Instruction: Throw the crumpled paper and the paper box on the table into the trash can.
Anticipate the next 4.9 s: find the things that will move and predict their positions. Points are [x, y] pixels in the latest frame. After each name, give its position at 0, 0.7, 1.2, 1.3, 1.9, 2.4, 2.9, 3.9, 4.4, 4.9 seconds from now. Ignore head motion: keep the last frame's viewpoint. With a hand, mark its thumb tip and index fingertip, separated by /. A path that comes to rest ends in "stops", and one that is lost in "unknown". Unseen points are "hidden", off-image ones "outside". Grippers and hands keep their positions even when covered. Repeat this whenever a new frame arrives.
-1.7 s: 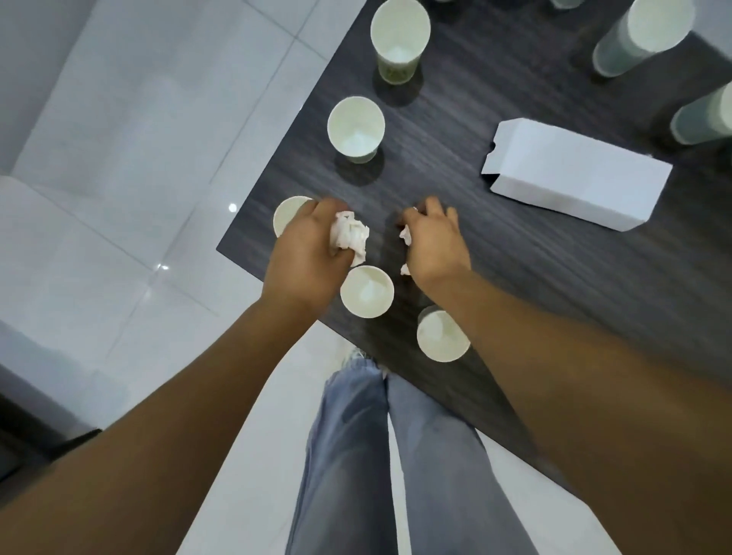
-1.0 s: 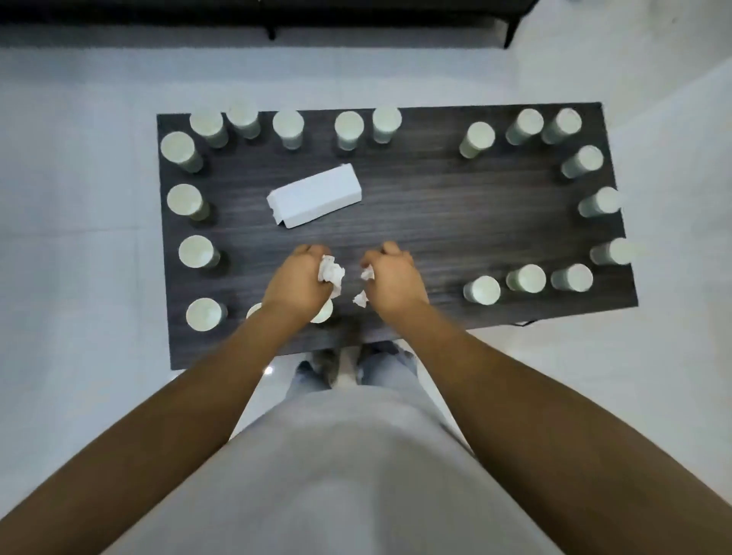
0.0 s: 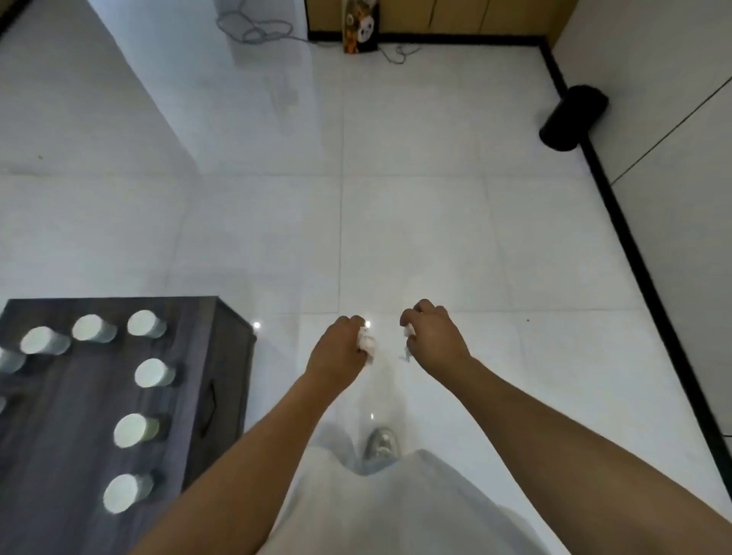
crumpled white paper: [365, 342] [495, 141] [591, 68] [599, 57] outside outside [598, 42] hidden hidden hidden
crumpled white paper: [408, 336] [524, 156] [627, 77] [634, 66] [663, 4] [631, 35] [610, 57] hidden hidden hidden
left hand: [358, 352]/[363, 347] [490, 141]/[498, 136] [587, 66]/[593, 64] [596, 55]/[602, 52] outside outside [597, 41]/[596, 41] [615, 43]/[611, 44] outside [614, 1]/[598, 3]
right hand: [421, 335]/[405, 323] [536, 154]/[526, 148] [637, 75]/[626, 72] [645, 64]/[634, 61] [669, 1]/[661, 0] outside/[655, 2] [615, 53]/[609, 54] [615, 47]/[613, 46] [634, 1]/outside [618, 2]/[596, 0]

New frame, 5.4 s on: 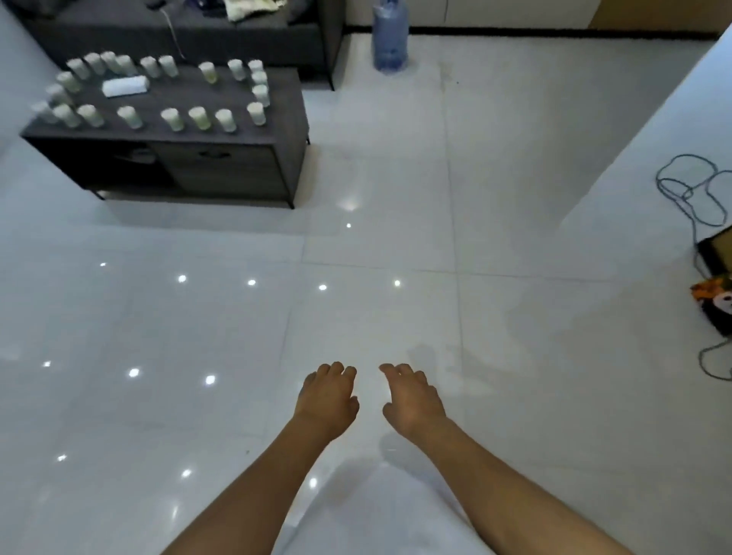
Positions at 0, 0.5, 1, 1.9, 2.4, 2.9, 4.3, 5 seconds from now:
white paper box: [125, 86] [125, 86] [125, 86] [125, 86] [125, 86] [125, 86] [117, 71] [103, 42]
left hand: [357, 390]/[353, 367] [284, 246]/[278, 238] [232, 154]/[226, 152] [159, 55]/[155, 57] [87, 47]/[86, 48] [59, 52]/[60, 55] [100, 68]/[103, 70] [92, 43]/[102, 46]
right hand: [393, 401]/[384, 362] [316, 241]/[304, 222] [263, 145]/[253, 135] [191, 54]/[184, 52] [123, 48]/[121, 45] [93, 55]/[96, 55] [125, 80]/[129, 69] [98, 58]/[120, 46]

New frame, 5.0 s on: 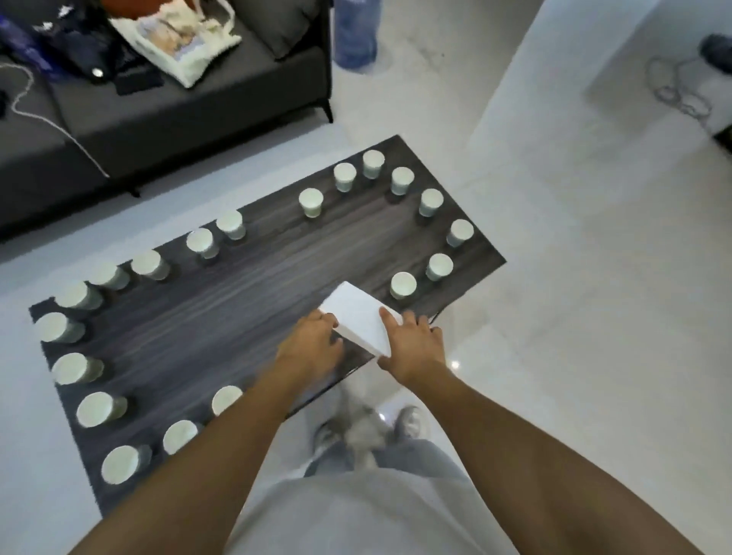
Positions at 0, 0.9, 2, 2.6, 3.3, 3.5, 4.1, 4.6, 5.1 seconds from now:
white paper box: [364, 319] outside outside outside outside outside outside outside outside
left hand: [338, 335]/[334, 324] outside outside outside outside outside outside outside outside
right hand: [377, 355]/[384, 303] outside outside outside outside outside outside outside outside

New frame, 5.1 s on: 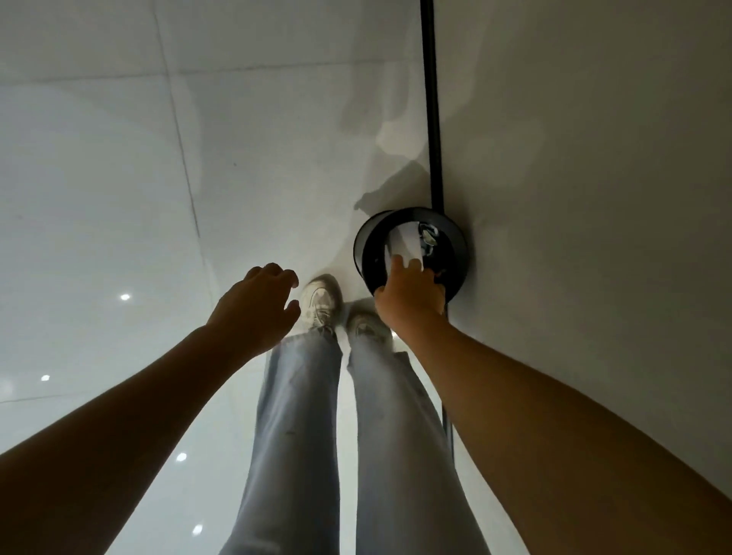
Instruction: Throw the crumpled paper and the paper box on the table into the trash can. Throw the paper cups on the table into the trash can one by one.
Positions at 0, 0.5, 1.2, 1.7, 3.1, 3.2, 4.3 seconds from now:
left hand: [298, 293]/[295, 274] outside/[19, 518] outside outside outside outside outside
right hand: [381, 284]/[397, 254] [117, 525]/[93, 422] outside outside outside outside outside

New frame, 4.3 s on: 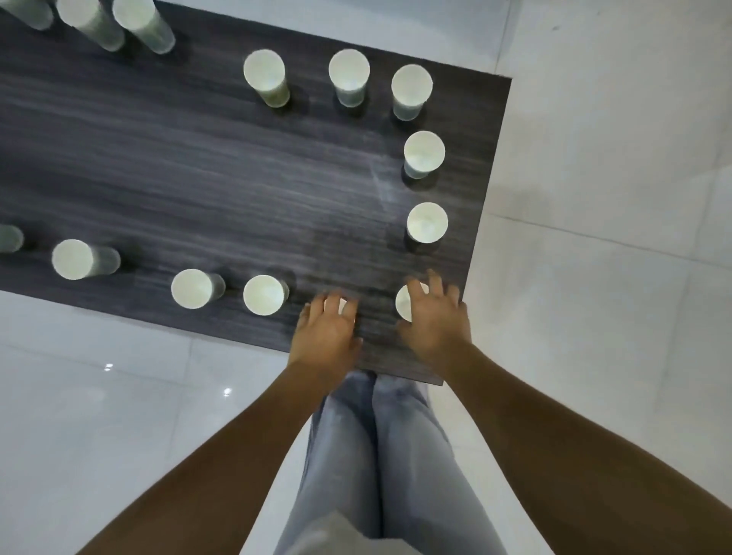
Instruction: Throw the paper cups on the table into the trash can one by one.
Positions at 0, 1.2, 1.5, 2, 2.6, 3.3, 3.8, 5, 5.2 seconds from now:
paper cup: [337, 307] [395, 351] [480, 483] outside outside outside outside outside outside
paper cup: [411, 302] [466, 433] outside outside outside outside outside outside outside
left hand: [360, 331]/[353, 292] [397, 400]/[434, 347] outside/[553, 527] outside outside outside outside outside outside
right hand: [399, 318]/[410, 276] [449, 464]/[486, 421] outside outside outside outside outside outside outside

